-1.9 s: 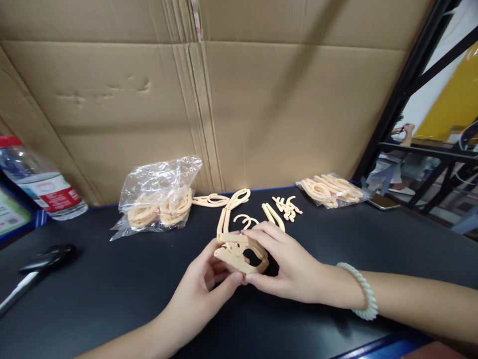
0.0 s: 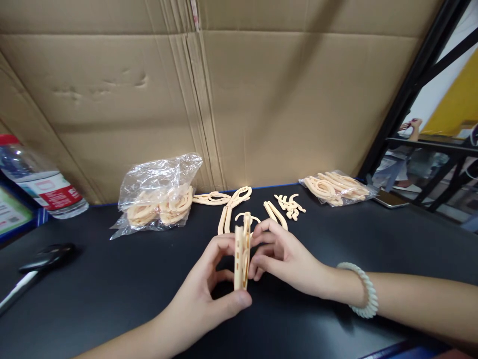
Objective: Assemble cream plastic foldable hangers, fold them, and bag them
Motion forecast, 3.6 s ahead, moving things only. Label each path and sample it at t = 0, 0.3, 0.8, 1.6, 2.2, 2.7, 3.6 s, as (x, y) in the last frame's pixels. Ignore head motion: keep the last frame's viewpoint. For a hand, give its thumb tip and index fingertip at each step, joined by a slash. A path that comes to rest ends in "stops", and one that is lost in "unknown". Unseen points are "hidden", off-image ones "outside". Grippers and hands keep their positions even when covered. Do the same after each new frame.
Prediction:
cream plastic foldable hanger: (242, 257) (243, 264) (237, 258) (241, 255) (249, 261) (248, 271) (252, 280)
left hand: (252, 292)/(244, 255) (256, 299)/(239, 267) (230, 258)/(221, 240) (235, 262)/(236, 240) (241, 261)/(249, 259) (237, 264)/(229, 277) (243, 276)/(229, 294)
right hand: (250, 261)/(254, 243) (253, 289)/(242, 270) (255, 247)/(258, 249) (257, 235)/(263, 234) (254, 255)/(251, 253) (257, 260)/(259, 271) (264, 307)/(280, 305)

